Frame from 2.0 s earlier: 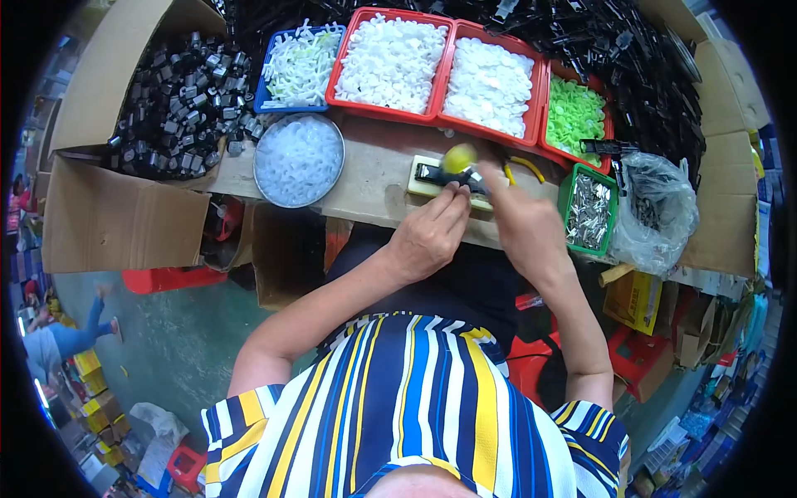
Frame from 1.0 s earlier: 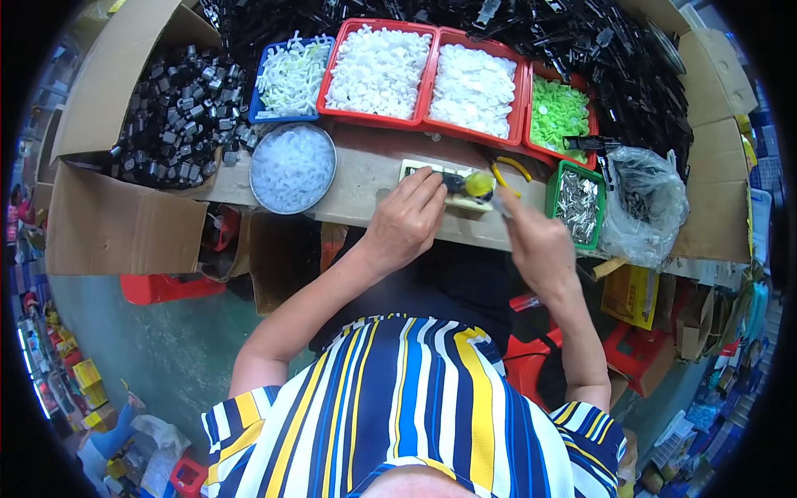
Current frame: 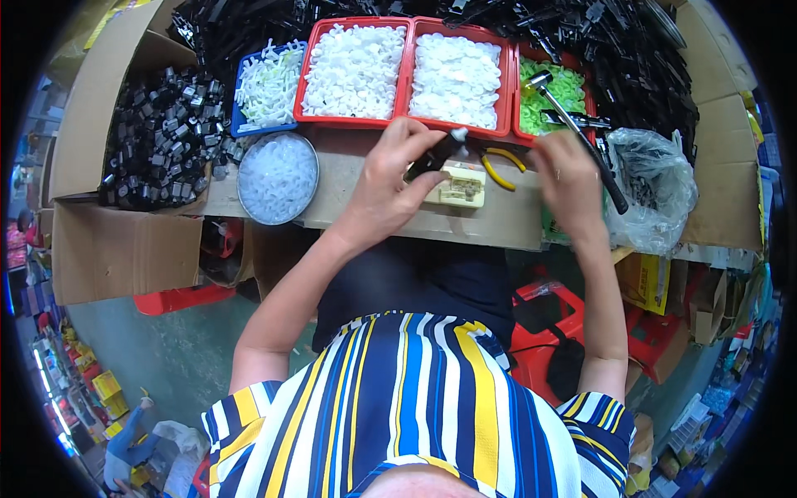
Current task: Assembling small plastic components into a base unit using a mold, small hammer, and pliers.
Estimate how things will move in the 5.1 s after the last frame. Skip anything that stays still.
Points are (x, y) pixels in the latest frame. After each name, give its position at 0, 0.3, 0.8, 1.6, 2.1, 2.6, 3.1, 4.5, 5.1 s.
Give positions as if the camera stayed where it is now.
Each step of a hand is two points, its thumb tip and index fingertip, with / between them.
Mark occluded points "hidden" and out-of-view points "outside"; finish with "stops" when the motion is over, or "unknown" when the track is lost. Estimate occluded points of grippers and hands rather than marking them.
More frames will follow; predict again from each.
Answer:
yellow-handled pliers: (488, 154) (488, 155) (492, 173) (498, 184) (500, 201) (492, 216) (488, 230) (482, 171) (482, 171)
black plastic base assembly: (436, 156) (431, 160) (430, 163) (467, 186) (443, 187) (438, 200) (427, 235) hidden hidden
left hand: (432, 177)/(439, 142) (433, 183)/(436, 151) (440, 192)/(435, 159) (480, 214)/(483, 195) (451, 203)/(455, 173) (452, 205)/(442, 211) (432, 219)/(427, 258) (465, 235)/(467, 219) (421, 237)/(418, 222)
right hand: (535, 159)/(537, 144) (502, 178)/(500, 160) (503, 184)/(510, 178) (491, 205)/(474, 207) (496, 213)/(493, 200) (476, 232)/(504, 226) (474, 247)/(499, 239) (521, 109)/(521, 99) (419, 5)/(415, 5)

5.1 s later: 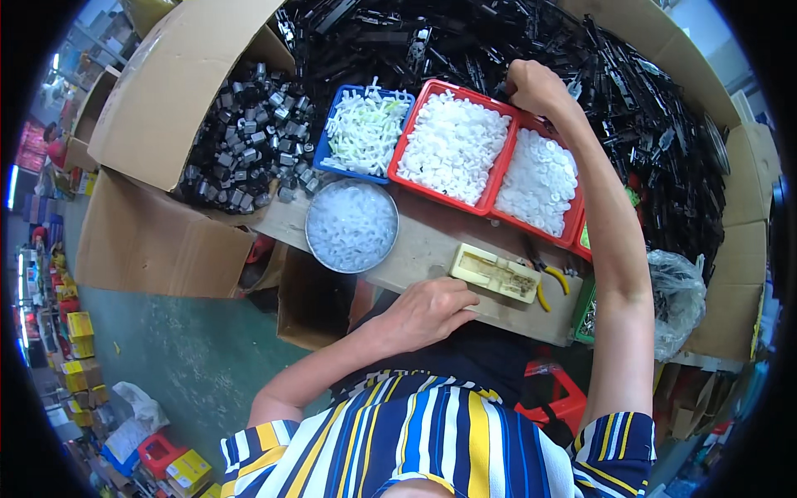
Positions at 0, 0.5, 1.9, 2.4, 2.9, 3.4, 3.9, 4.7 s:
black plastic base piece: (506, 90) (554, 71) (488, 275) (486, 271) (487, 274) (487, 280) (503, 283) (493, 272)
small shiny dark cap: hidden hidden hidden hidden hidden (316, 159) (478, 263) (472, 258)
left hand: (473, 317)/(473, 303) (470, 320)/(472, 305) (261, 149)/(254, 138) (243, 80)/(226, 66) (255, 152)/(250, 140) (325, 166)/(316, 155) (473, 271)/(478, 250) (467, 251)/(463, 245)
right hand: (518, 89)/(514, 86) (555, 60)/(553, 54) (497, 268)/(494, 257) (501, 274)/(499, 265) (504, 276)/(503, 266) (492, 274)/(492, 259) (483, 276)/(491, 257) (476, 271)/(485, 257)

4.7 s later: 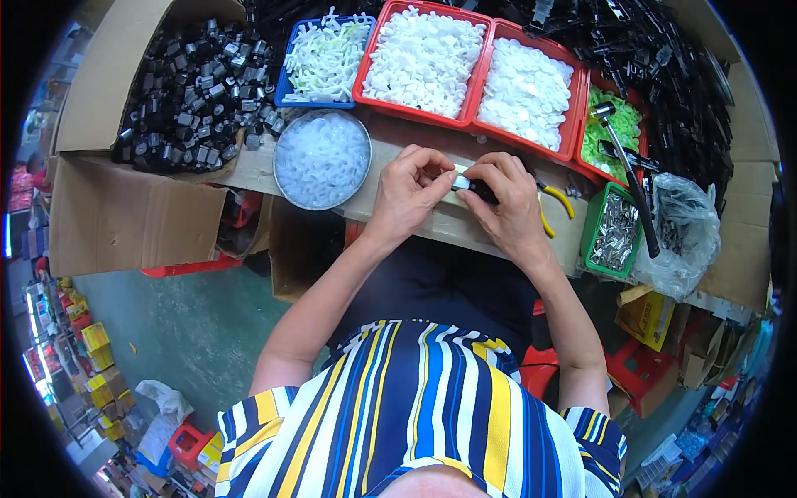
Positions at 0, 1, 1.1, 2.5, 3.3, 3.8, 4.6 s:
small white plastic gear: hidden hidden hidden (510, 187) (500, 200) (486, 194) (473, 189)
small metal pin: hidden hidden hidden (521, 190) (504, 207) (490, 199) (475, 194)
left hand: (454, 175)/(449, 169) (444, 82)/(442, 77) (446, 81)/(443, 77) (501, 191)/(506, 183) (500, 217)/(503, 190) (481, 213)/(479, 187) (470, 216)/(472, 196)
right hand: (467, 196)/(474, 179) (616, 234)/(619, 232) (616, 235)/(619, 234) (521, 204)/(527, 194) (511, 203)/(513, 197) (498, 198)/(503, 193) (486, 191)/(490, 182)

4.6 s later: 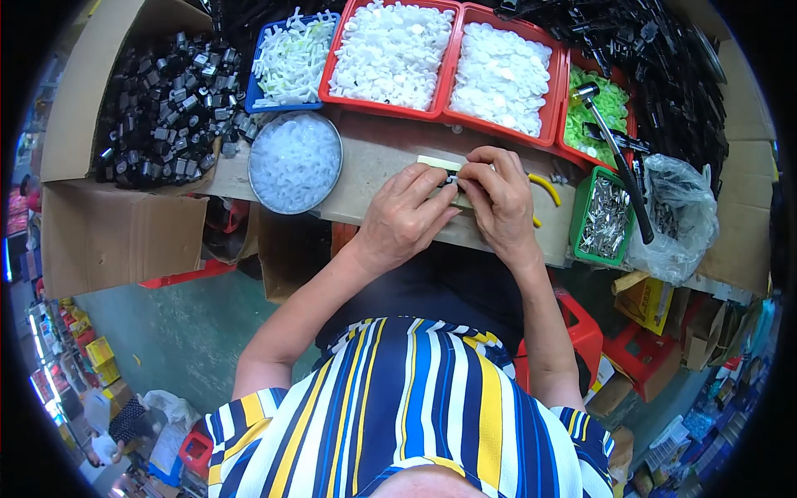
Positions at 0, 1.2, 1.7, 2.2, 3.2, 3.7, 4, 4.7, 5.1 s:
small white plastic gear: (453, 181) (473, 187) (473, 187) (473, 187) hidden hidden hidden hidden hidden
flat white plastic gear: hidden hidden hidden (510, 114) (503, 147) (490, 171) (453, 181) stops
small metal pin: hidden hidden (609, 218) (546, 161) (507, 154) (496, 177) (458, 188) (461, 186) hidden
left hand: (450, 209)/(451, 188) (508, 105)/(518, 98) (507, 105)/(507, 99) (511, 117)/(501, 115) (494, 154)/(493, 144) (479, 180)/(480, 167) (448, 203)/(452, 189) (448, 210)/(459, 195) (444, 210)/(455, 191)
right hand: (466, 182)/(469, 173) (601, 217)/(604, 215) (612, 225)/(616, 223) (558, 175)/(564, 172) (509, 165)/(519, 162) (503, 180)/(508, 173) (475, 190)/(479, 184) stops

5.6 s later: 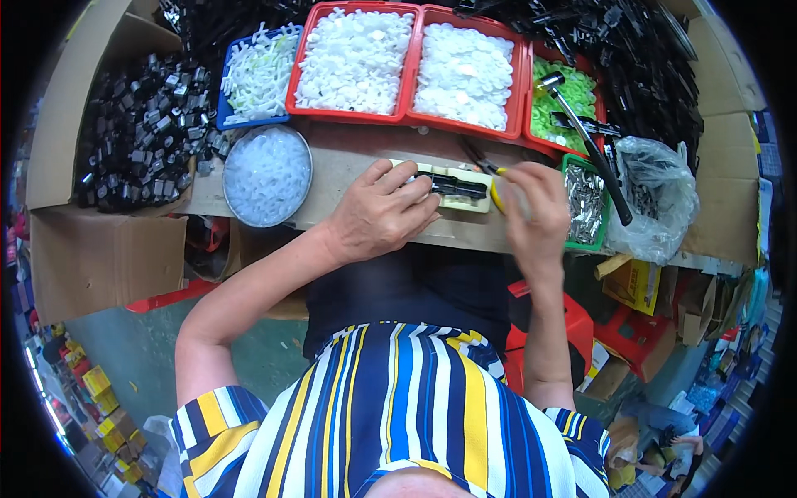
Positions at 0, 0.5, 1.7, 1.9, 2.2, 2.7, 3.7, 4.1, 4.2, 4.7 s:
small green plastic gear: hidden hidden (552, 162) (548, 165) (542, 173) (515, 180) (463, 186) (444, 182) stops
small metal pin: hidden hidden (555, 174) (546, 179) (535, 181) (517, 184) (466, 191) (447, 187) (444, 188) hidden
left hand: (429, 214)/(435, 199) (534, 121)/(534, 116) (549, 162)/(545, 157) (540, 169)/(538, 162) (525, 172)/(534, 167) (501, 179)/(508, 172) (461, 203)/(462, 177) (432, 206)/(435, 177) (426, 209)/(433, 185) (426, 212)/(438, 192)
right hand: (512, 189)/(516, 177) (577, 201)/(580, 199) (557, 182)/(561, 182) (549, 186)/(554, 187) (537, 188)/(539, 191) (523, 186)/(531, 175) (475, 196)/(479, 186) (456, 190)/(458, 183) stops

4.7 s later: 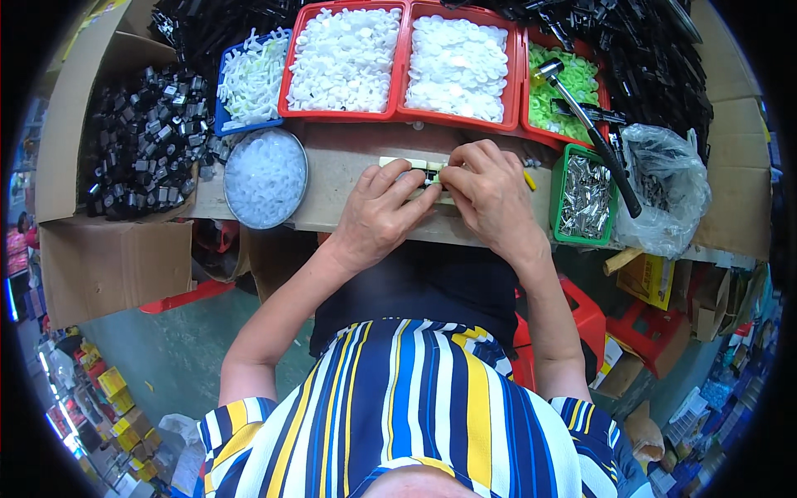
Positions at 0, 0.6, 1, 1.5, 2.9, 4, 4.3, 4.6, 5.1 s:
left hand: (424, 208)/(435, 189) (418, 206)/(429, 188) (397, 190)/(412, 175) (450, 189)/(469, 178) (511, 224)/(534, 221) (482, 179)/(495, 143) (494, 199)/(508, 168) (486, 191)/(504, 166) (510, 215)/(522, 190)
right hand: (454, 187)/(452, 179) (452, 199)/(441, 180) (479, 211)/(479, 193) (519, 248)/(519, 241) (534, 315)/(541, 306) (512, 246)/(517, 243) (505, 249)/(513, 244) (507, 249)/(512, 246) (517, 260)/(519, 253)

